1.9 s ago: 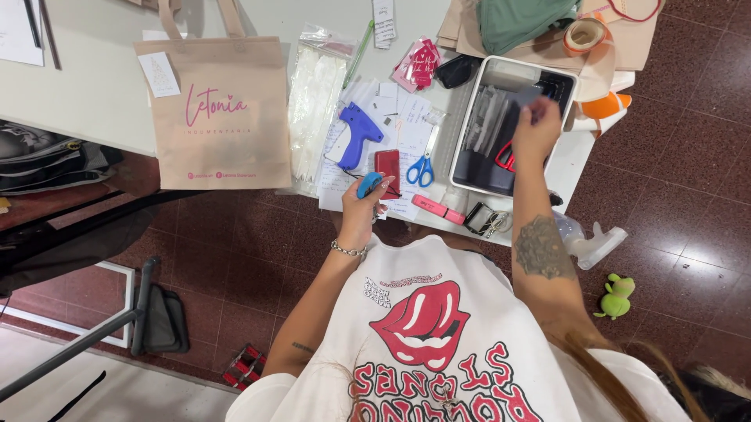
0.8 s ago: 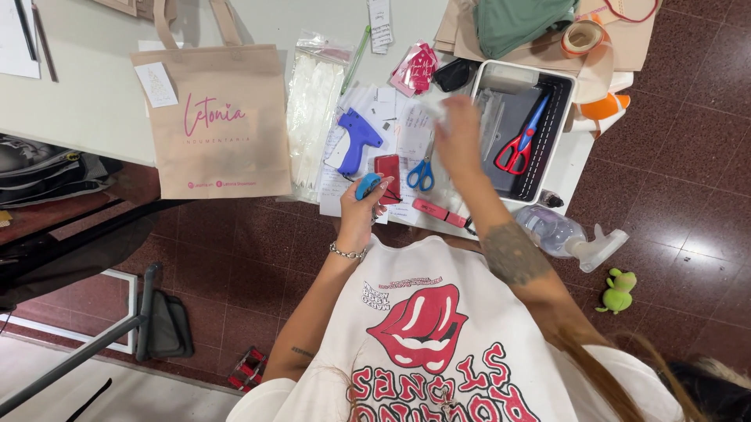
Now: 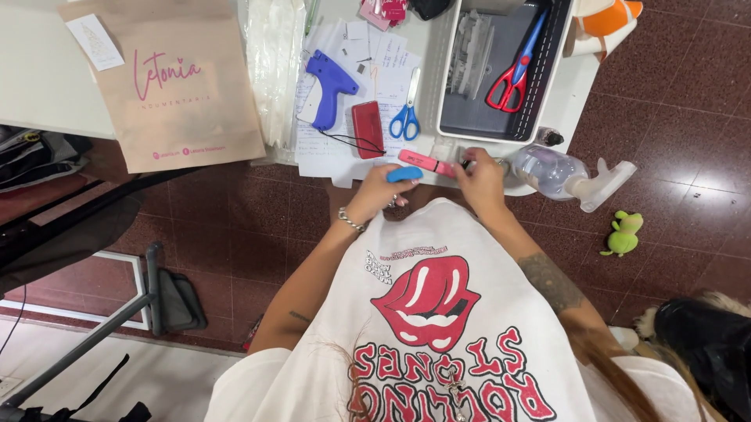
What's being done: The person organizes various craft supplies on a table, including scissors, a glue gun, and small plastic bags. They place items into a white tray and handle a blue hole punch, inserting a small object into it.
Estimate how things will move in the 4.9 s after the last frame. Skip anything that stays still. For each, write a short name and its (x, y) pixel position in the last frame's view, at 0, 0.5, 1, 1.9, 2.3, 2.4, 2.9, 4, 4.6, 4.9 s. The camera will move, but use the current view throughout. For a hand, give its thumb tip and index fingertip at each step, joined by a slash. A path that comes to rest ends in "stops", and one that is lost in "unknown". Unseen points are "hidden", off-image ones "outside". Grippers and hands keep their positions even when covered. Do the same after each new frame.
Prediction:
blue mini stapler: (404, 175) (407, 165) (410, 139) (432, 68) (447, 97) (421, 101) (408, 83) (449, 84) (422, 119) (419, 124)
bundle of clear plastic tag fasteners: (471, 55) (471, 55) (471, 55) (481, 66) (470, 77) (444, 94) (436, 78) (469, 37) (461, 55) (459, 53)
small clear plastic bag: (460, 164) (443, 162) (446, 130) hidden hidden hidden hidden hidden hidden hidden
left hand: (419, 182)/(412, 172) (422, 171)/(421, 153) (438, 141)/(432, 133) (458, 69)/(444, 72) (471, 101)/(449, 90) (446, 104)/(427, 95) (438, 83)/(422, 82) (453, 91)/(446, 57) (426, 125)/(420, 96) (426, 129)/(419, 102)
right hand: (453, 165)/(467, 155) (454, 174)/(460, 158) (478, 81)/(498, 68) (478, 77)/(479, 65) (470, 98)/(464, 93) (451, 100)/(446, 105) (474, 63)/(479, 56) (465, 46)/(467, 44) (463, 45)/(485, 26) (456, 46)/(487, 26)

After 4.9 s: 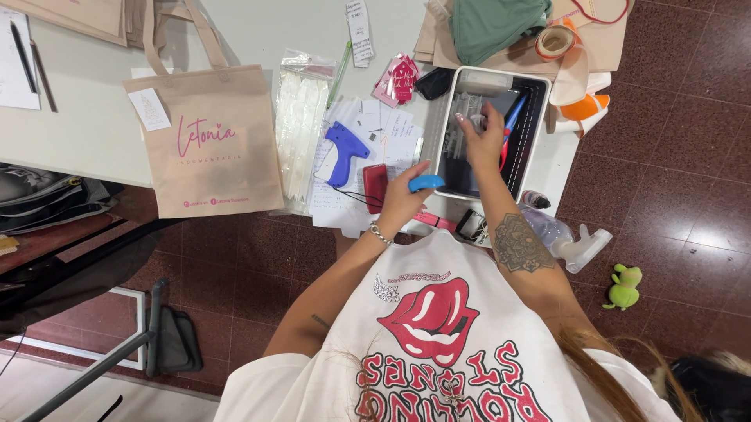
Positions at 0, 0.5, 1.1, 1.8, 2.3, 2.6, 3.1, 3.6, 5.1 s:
blue mini stapler: (426, 183) (368, 208) (365, 217) (370, 214) (375, 216) (375, 217) (368, 207) (370, 211) (342, 88)
small blue scissors: (410, 178) (410, 178) (410, 178) (410, 178) (414, 168) (412, 168) (515, 148) (504, 133) (507, 124)
left hand: (432, 187)/(426, 164) (382, 209)/(377, 192) (380, 216)/(374, 201) (383, 215)/(381, 206) (385, 217)/(385, 209) (385, 219)/(385, 211) (381, 205)/(377, 200) (382, 210)/(379, 203) (351, 98)/(340, 91)
right hand: (458, 116)/(484, 101) (486, 119)/(497, 101) (491, 131)/(494, 124) (478, 116)/(471, 108) (411, 192)/(407, 184) (406, 190)/(406, 185) (497, 159)/(500, 159) (496, 157)/(495, 152) (394, 96)/(413, 64)

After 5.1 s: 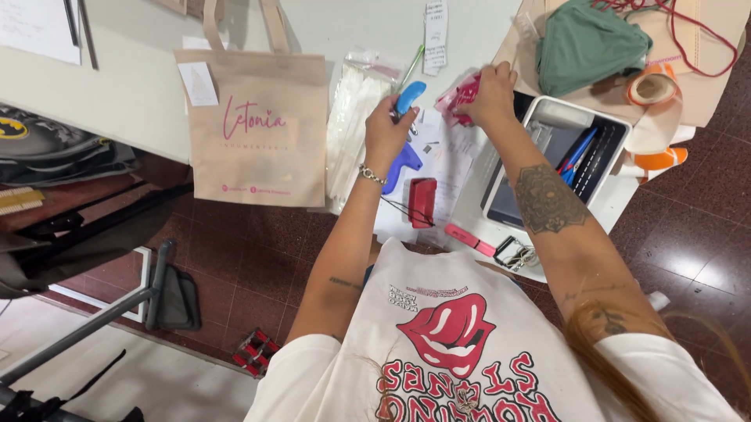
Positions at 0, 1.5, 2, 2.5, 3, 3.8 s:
blue mini stapler: (408, 97) (442, 79) stops
stack of pink gift cards: (462, 97) (491, 125) (509, 166) (507, 189) (492, 178) (482, 187)
left hand: (416, 109)/(403, 98) (479, 114)/(500, 118) (499, 158)/(501, 147) (491, 171)/(491, 153) (495, 174)/(491, 154) (495, 183)/(487, 161)
right hand: (454, 108)/(480, 78) (503, 130)/(521, 104) (529, 156)/(553, 138) (530, 187)/(553, 176) (511, 215)/(549, 189) (584, 197)/(576, 206)

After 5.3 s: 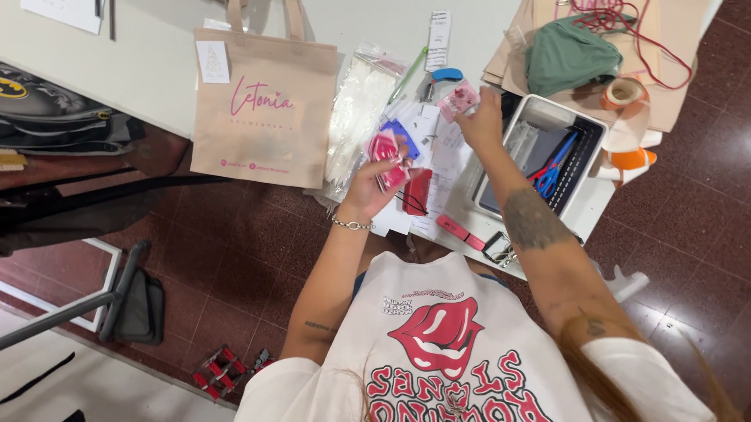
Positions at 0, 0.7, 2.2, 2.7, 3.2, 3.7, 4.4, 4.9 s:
small blue scissors: (549, 176) (549, 176) (549, 176) (549, 176) (549, 176) (547, 172) (537, 182) (531, 191)
red and blue craft scissors: (548, 170) (548, 170) (548, 170) (548, 170) (548, 170) (550, 170) (541, 177) (533, 184)
stack of pink gift cards: (388, 158) (405, 169) (466, 238) (486, 225) (577, 222) (608, 142) (570, 136) (574, 139)
left hand: (398, 159)/(400, 142) (424, 168)/(426, 158) (481, 234)/(487, 228) (506, 239)/(497, 222) (577, 259)/(607, 210) (530, 205)/(546, 195) (533, 215)/(535, 209) (538, 222)/(543, 211)
right hand: (455, 114)/(480, 89) (483, 99)/(487, 93) (457, 274)/(475, 207) (495, 238)/(502, 203) (581, 231)/(583, 218) (615, 147)/(625, 134) (579, 140)/(582, 133) (583, 139)/(600, 121)

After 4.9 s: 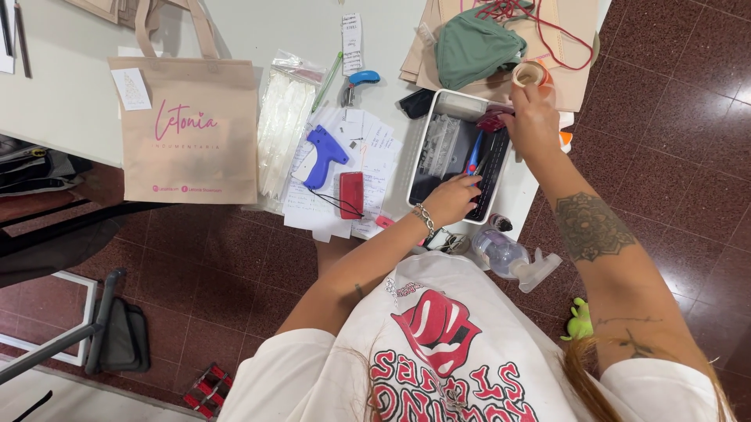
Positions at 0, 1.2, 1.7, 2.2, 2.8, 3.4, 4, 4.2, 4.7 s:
small blue scissors: (472, 168) (472, 168) (472, 168) (472, 168) (467, 151) (449, 164) (447, 153) (451, 152) (418, 149)
red and blue craft scissors: (472, 162) (472, 162) (472, 162) (472, 162) (459, 160) (445, 165) (440, 160) (442, 160) (410, 152)
small white stick: hidden hidden hidden hidden hidden (352, 138) (360, 142) (366, 149) (367, 154)
left hand: (475, 204)/(479, 193) (322, 198)/(327, 188) (351, 145)/(345, 129) (350, 142)/(345, 135) (351, 143)/(349, 140) (354, 139)/(352, 133) (366, 143)/(364, 137) (373, 149)/(370, 144) (374, 154)/(370, 149)
right hand: (503, 118)/(513, 99) (359, 137)/(357, 128) (414, 131)/(415, 131) (455, 130)/(462, 125) (456, 155)/(476, 136) (445, 166)/(468, 148) (446, 163)/(468, 140) (448, 160)/(470, 141) (418, 158)/(443, 139)

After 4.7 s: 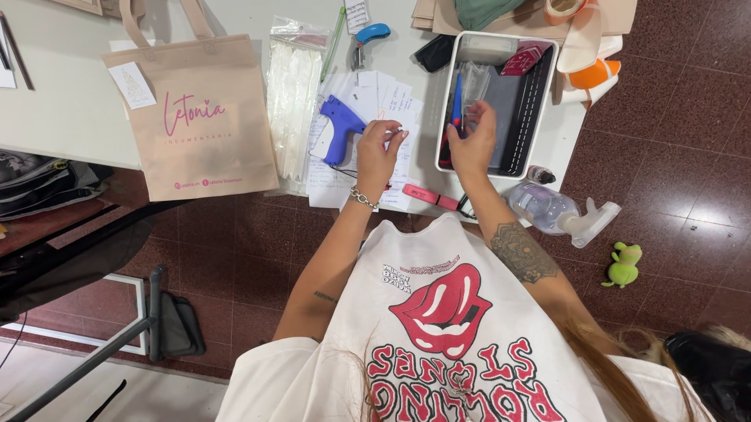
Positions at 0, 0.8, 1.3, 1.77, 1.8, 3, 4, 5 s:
small blue scissors: (456, 121) (454, 142) stops
stack of pink gift cards: (524, 59) (524, 59) (522, 60) (523, 57) (523, 57) (466, 145) (477, 159) (500, 91)
left hand: (404, 131)/(399, 125) (401, 134)/(398, 129) (401, 141)/(399, 136) (405, 138)/(402, 133) (405, 138)/(403, 133) (452, 103)/(490, 133) (494, 155)/(499, 158) (389, 148)/(399, 145)
right hand: (450, 127)/(476, 103) (499, 85)/(536, 70) (514, 71)/(541, 50) (516, 71)/(552, 36) (516, 70)/(550, 36) (480, 137)/(485, 139) (468, 189)/(472, 126) (500, 119)/(505, 63)

